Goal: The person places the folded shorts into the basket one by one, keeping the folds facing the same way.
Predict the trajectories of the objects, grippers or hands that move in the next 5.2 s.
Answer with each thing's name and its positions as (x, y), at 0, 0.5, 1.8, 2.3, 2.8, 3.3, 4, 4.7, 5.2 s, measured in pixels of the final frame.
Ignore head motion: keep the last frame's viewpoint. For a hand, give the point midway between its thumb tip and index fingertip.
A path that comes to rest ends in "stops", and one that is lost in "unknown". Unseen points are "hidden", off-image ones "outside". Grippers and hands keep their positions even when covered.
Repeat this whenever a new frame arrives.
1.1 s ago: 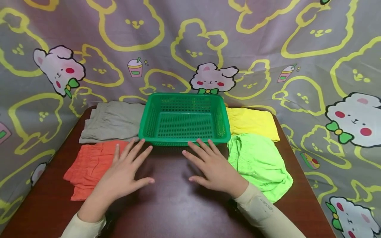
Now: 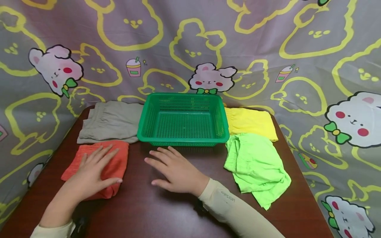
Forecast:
folded orange shorts: (97, 169) (97, 169) (99, 169) (99, 169) (99, 169) (102, 170) (108, 172) (116, 173) (121, 173)
left hand: (119, 164) (107, 165) (103, 170) (104, 170) (104, 170) (107, 172) (114, 174) (123, 175) (128, 174)
right hand: (148, 171) (134, 168) (108, 171) (109, 174) (109, 174) (110, 174) (116, 174) (126, 176) (131, 176)

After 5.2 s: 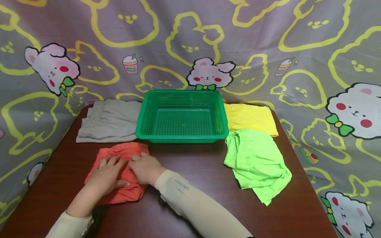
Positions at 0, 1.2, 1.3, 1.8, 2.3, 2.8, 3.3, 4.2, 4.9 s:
folded orange shorts: (120, 172) (131, 173) (132, 173) (137, 173) (141, 173) (149, 173) (154, 173) (163, 173) (169, 173)
left hand: (127, 173) (138, 174) (139, 174) (145, 174) (149, 174) (156, 174) (162, 174) (171, 174) (177, 174)
right hand: (130, 175) (143, 176) (143, 175) (149, 176) (153, 175) (161, 176) (166, 177) (175, 177) (182, 177)

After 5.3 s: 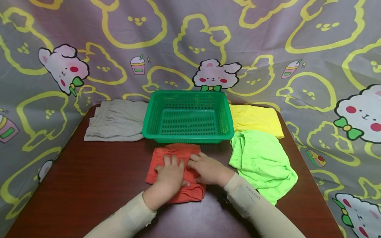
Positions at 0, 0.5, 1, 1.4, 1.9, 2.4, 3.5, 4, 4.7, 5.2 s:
folded orange shorts: (178, 172) (184, 172) (186, 172) (186, 172) (186, 172) (187, 173) stops
left hand: (186, 173) (192, 173) (194, 173) (194, 173) (194, 173) (190, 165) (171, 155) (174, 159) (176, 156) (181, 154)
right hand: (191, 176) (197, 176) (200, 176) (200, 176) (198, 175) (198, 172) (207, 166) (207, 164) (205, 162) (205, 161)

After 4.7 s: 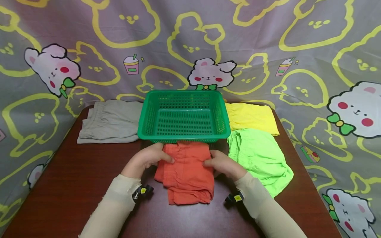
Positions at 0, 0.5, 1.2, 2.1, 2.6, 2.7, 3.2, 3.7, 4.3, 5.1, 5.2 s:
folded orange shorts: (186, 172) (186, 171) (187, 171) (188, 171) (186, 172) (187, 172) (187, 171) (186, 165) (188, 152) (189, 138) (189, 136)
left hand: (173, 156) (177, 154) (177, 156) (177, 154) (172, 152) (173, 152) (172, 151) (171, 146) (169, 135) (171, 125) (170, 123)
right hand: (202, 162) (202, 161) (203, 159) (202, 159) (203, 158) (203, 157) (203, 156) (205, 149) (210, 140) (212, 126) (211, 124)

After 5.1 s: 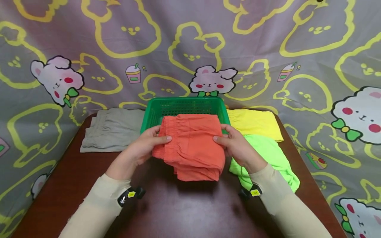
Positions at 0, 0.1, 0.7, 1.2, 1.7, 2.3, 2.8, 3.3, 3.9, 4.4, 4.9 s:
folded orange shorts: (190, 145) (190, 143) (189, 132) (188, 122) (187, 116) (187, 116) (186, 118) (186, 120) (186, 122) stops
left hand: (172, 133) (172, 131) (170, 119) (170, 108) (170, 103) (171, 105) (171, 109) (170, 112) (170, 115) (172, 117) (171, 119)
right hand: (213, 133) (213, 131) (210, 119) (209, 109) (208, 104) (207, 106) (204, 109) (205, 112) (204, 114) (204, 117) (203, 119)

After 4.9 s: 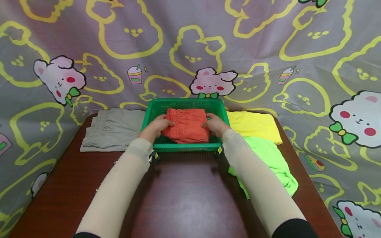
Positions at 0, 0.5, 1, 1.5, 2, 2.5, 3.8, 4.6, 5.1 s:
left hand: (172, 119) (171, 121) (170, 123) (171, 126) (169, 127) (167, 127) (175, 122) (186, 127) (197, 143)
right hand: (203, 120) (203, 122) (203, 124) (203, 126) (203, 126) (204, 126) (201, 125) (202, 125) (207, 130)

